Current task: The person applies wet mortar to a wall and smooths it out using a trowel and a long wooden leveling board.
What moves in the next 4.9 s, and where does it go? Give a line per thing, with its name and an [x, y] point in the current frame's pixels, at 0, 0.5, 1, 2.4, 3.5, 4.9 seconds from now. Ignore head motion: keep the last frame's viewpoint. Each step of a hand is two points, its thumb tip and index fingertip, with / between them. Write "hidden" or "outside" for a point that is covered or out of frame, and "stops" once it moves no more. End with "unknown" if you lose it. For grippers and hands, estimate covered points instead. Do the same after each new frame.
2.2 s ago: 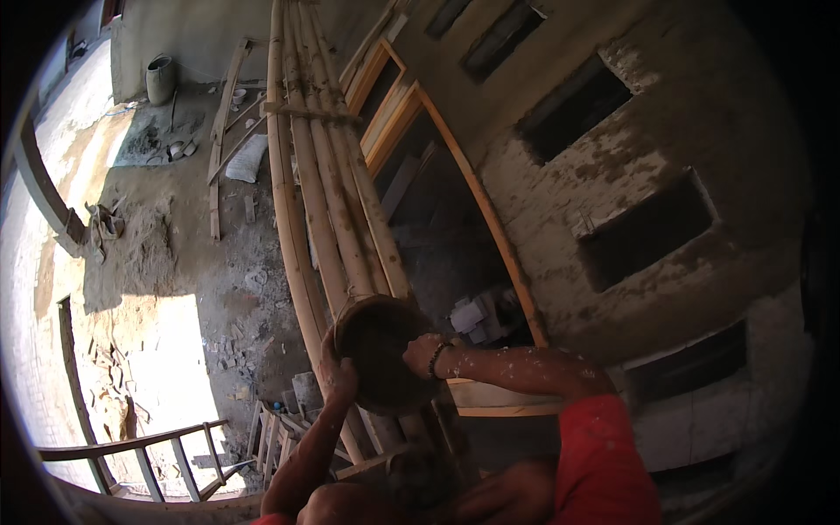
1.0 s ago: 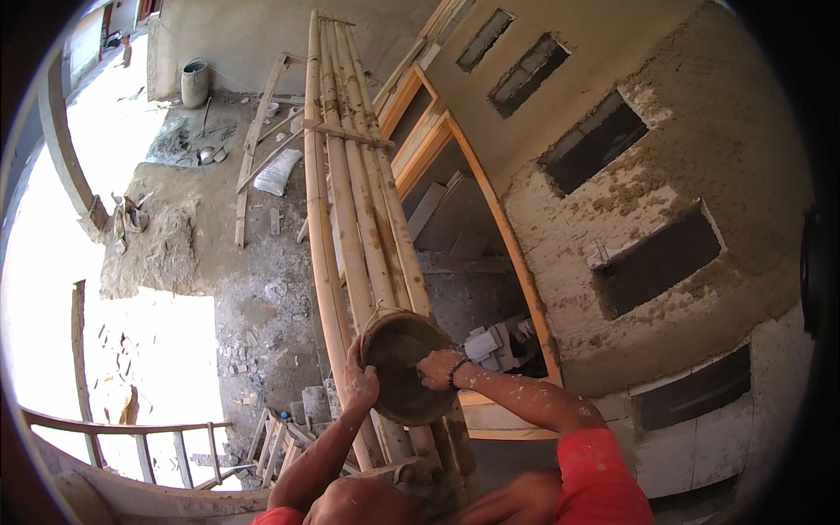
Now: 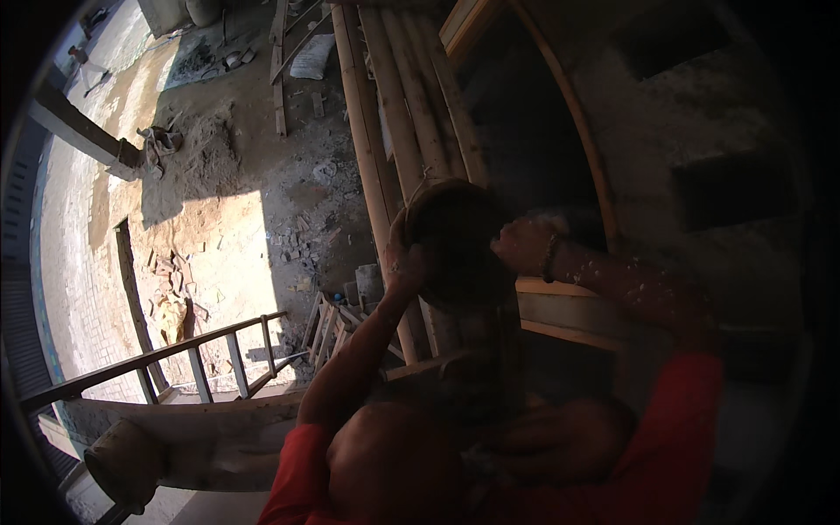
left hand: [414, 247]/[403, 209] [414, 251]/[404, 214] [413, 253]/[404, 213] [413, 250]/[402, 214] [420, 241]/[386, 214] [430, 265]/[429, 247]
right hand: [508, 249]/[508, 248] [486, 288]/[482, 282] [488, 262]/[489, 259] [486, 258]/[485, 255] [494, 263]/[495, 256] [491, 286]/[492, 283]

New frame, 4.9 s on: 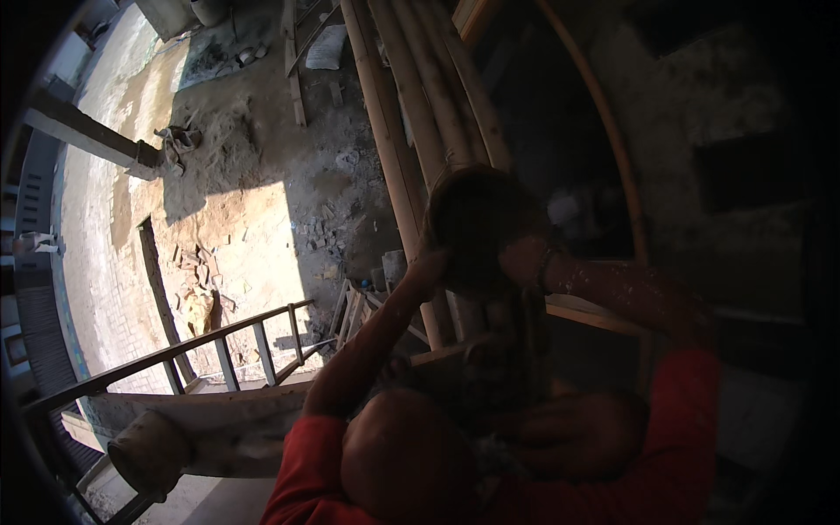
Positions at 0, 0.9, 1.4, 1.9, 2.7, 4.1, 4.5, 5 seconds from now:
round mortar bucket: [484, 231] [485, 230] [482, 231] [482, 232] [555, 197] hidden hidden hidden
left hand: [456, 248]/[455, 230] [450, 257]/[447, 226] [455, 248]/[454, 236] [456, 248]/[457, 246] [515, 223]/[500, 197] unknown
right hand: [518, 270]/[519, 268] [524, 257]/[522, 251] [513, 243]/[512, 233] [527, 246]/[523, 237] [556, 263]/[553, 254] unknown

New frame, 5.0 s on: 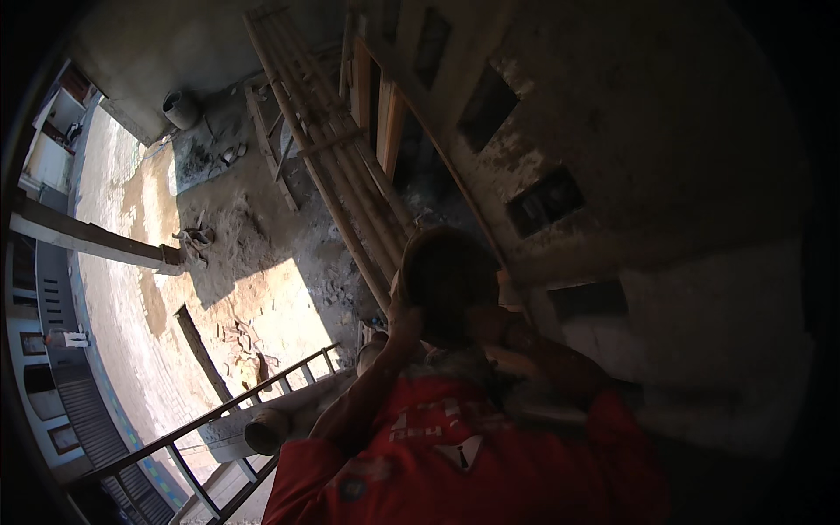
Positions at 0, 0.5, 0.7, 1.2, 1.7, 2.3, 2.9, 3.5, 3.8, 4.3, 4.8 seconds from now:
round mortar bucket: [449, 285] [477, 230] [477, 204] [464, 146] [454, 118] [452, 113] [460, 108] [449, 100] [438, 97] [444, 97] [454, 92]
pointed trowel with wooden handle: hidden hidden hidden hidden hidden [470, 108] [493, 125] [461, 101] [460, 85] [505, 107] [476, 89]
left hand: [418, 302]/[405, 273] [450, 246]/[439, 218] [447, 218]/[438, 192] [437, 153]/[431, 128] [426, 123]/[421, 105] [428, 118]/[428, 112] [439, 108]/[435, 92] [427, 106]/[425, 90] [418, 102]/[412, 90] [423, 101]/[417, 86] [430, 96]/[428, 80]
right hand: [473, 330]/[470, 324] [498, 268]/[501, 269] [521, 225]/[518, 219] [507, 177]/[509, 177] [487, 157]/[490, 153] [510, 117]/[513, 113] [517, 141]/[518, 139] [483, 116]/[486, 107] [493, 89]/[497, 87] [534, 104]/[538, 89] [477, 122]/[475, 118]

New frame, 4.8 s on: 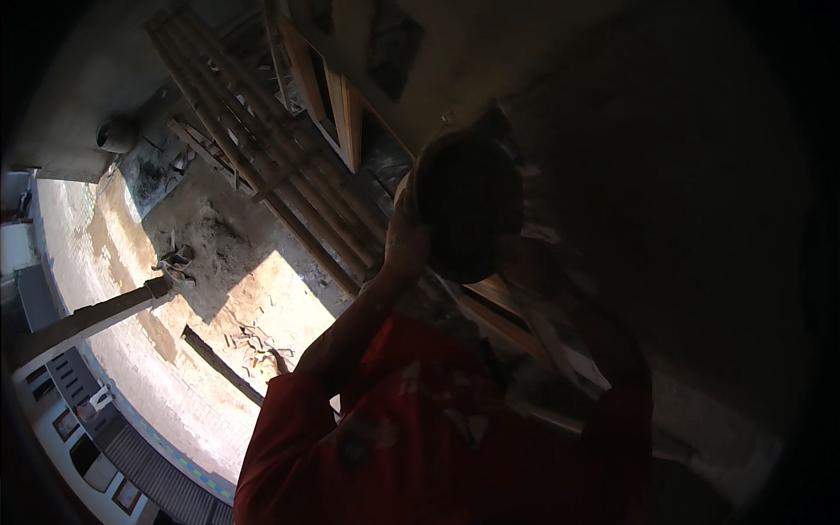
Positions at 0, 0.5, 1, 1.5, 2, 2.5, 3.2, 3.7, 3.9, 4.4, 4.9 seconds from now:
round mortar bucket: [463, 206] [420, 193] [410, 195] [472, 203] [475, 197] [438, 200] [515, 245] [556, 287] [552, 289] [481, 286] [528, 279]
pointed trowel with wooden handle: [504, 224] [458, 207] [471, 210] [482, 213] [493, 215] [586, 176] [566, 255] [552, 295] [566, 290] [614, 261] [592, 260]
left hand: [427, 220]/[416, 179] [390, 224]/[379, 188] [379, 215]/[363, 175] [439, 214]/[430, 166] [433, 220]/[425, 169] [400, 236]/[391, 182] [473, 263]/[470, 208] [516, 316]/[514, 260] [516, 322]/[505, 273] [448, 326]/[434, 285] [488, 306]/[481, 250]
right hand: [499, 259]/[495, 245] [521, 242]/[522, 197] [620, 193]/[629, 168] [514, 251]/[514, 249] [534, 253]/[535, 227] [643, 215]/[648, 186] [560, 269]/[554, 255] [579, 323]/[579, 306] [598, 323]/[598, 300] [665, 292]/[666, 255] [633, 297]/[636, 271]

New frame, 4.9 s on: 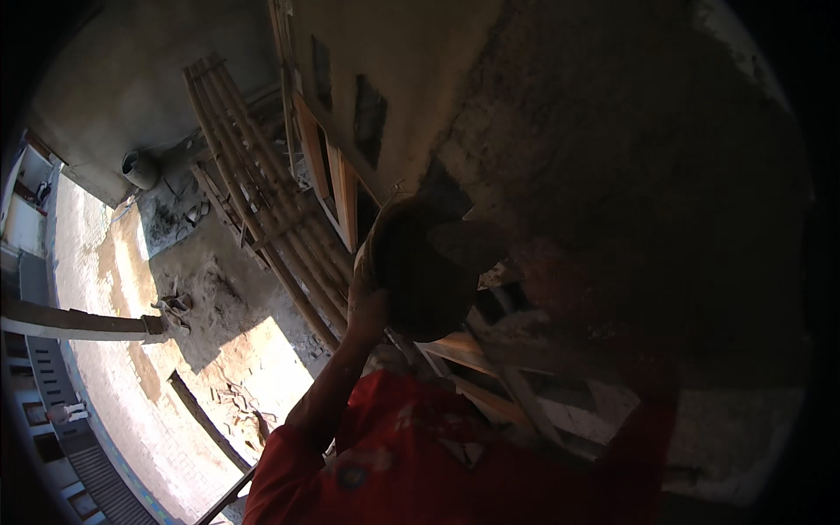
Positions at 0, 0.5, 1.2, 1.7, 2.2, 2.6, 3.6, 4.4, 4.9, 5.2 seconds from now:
round mortar bucket: [420, 268] [440, 253] [374, 250] [374, 249] [422, 231] [409, 229] [377, 232] [418, 219] [374, 220] [373, 228]
pointed trowel with wooden handle: [475, 247] [451, 236] [401, 215] [542, 111] [466, 198] [425, 245] [489, 143] [430, 236] [450, 159] [664, 2]
left hand: [387, 289]/[379, 244] [400, 277]/[395, 230] [342, 276]/[333, 236] [340, 279]/[329, 234] [380, 251]/[372, 204] [370, 250]/[365, 206] [343, 261]/[335, 213] [379, 237]/[371, 200] [332, 248]/[328, 208] [332, 260]/[327, 217]
right hand: [526, 275]/[524, 252] [469, 304]/[465, 292] [495, 252]/[478, 205] [564, 139]/[570, 108] [467, 274]/[462, 265] [462, 272]/[461, 252] [538, 176]/[533, 143] [476, 269]/[473, 238] [570, 196]/[557, 138] [662, 37]/[667, 29]

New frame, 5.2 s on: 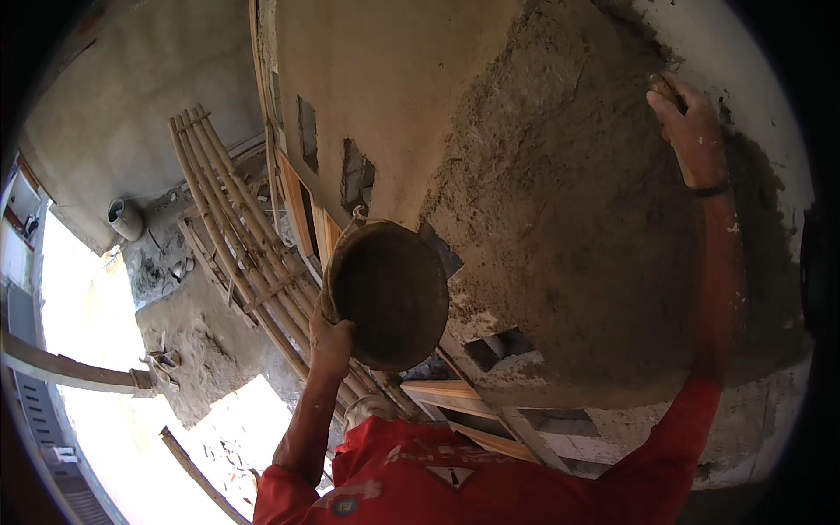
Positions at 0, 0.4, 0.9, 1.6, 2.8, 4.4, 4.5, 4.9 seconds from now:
round mortar bucket: [385, 294] [416, 292] [449, 289] [396, 276] [455, 287] [447, 266] [451, 266] [467, 267]
pointed trowel with wooden handle: [643, 63] [498, 262] [449, 319] [495, 181] [461, 320] [494, 255] [493, 257] [460, 288]
left hand: [349, 325]/[340, 284] [381, 317]/[373, 270] [408, 305]/[402, 264] [352, 307]/[344, 266] [413, 300]/[406, 257] [399, 281]/[398, 235] [402, 279]/[401, 233] [416, 276]/[412, 233]
right hand: [641, 101]/[645, 87] [555, 280]/[542, 250] [480, 335]/[473, 311] [607, 227]/[594, 172] [486, 334]/[480, 312] [540, 269]/[533, 251] [534, 272]/[527, 256] [497, 313]/[495, 285]

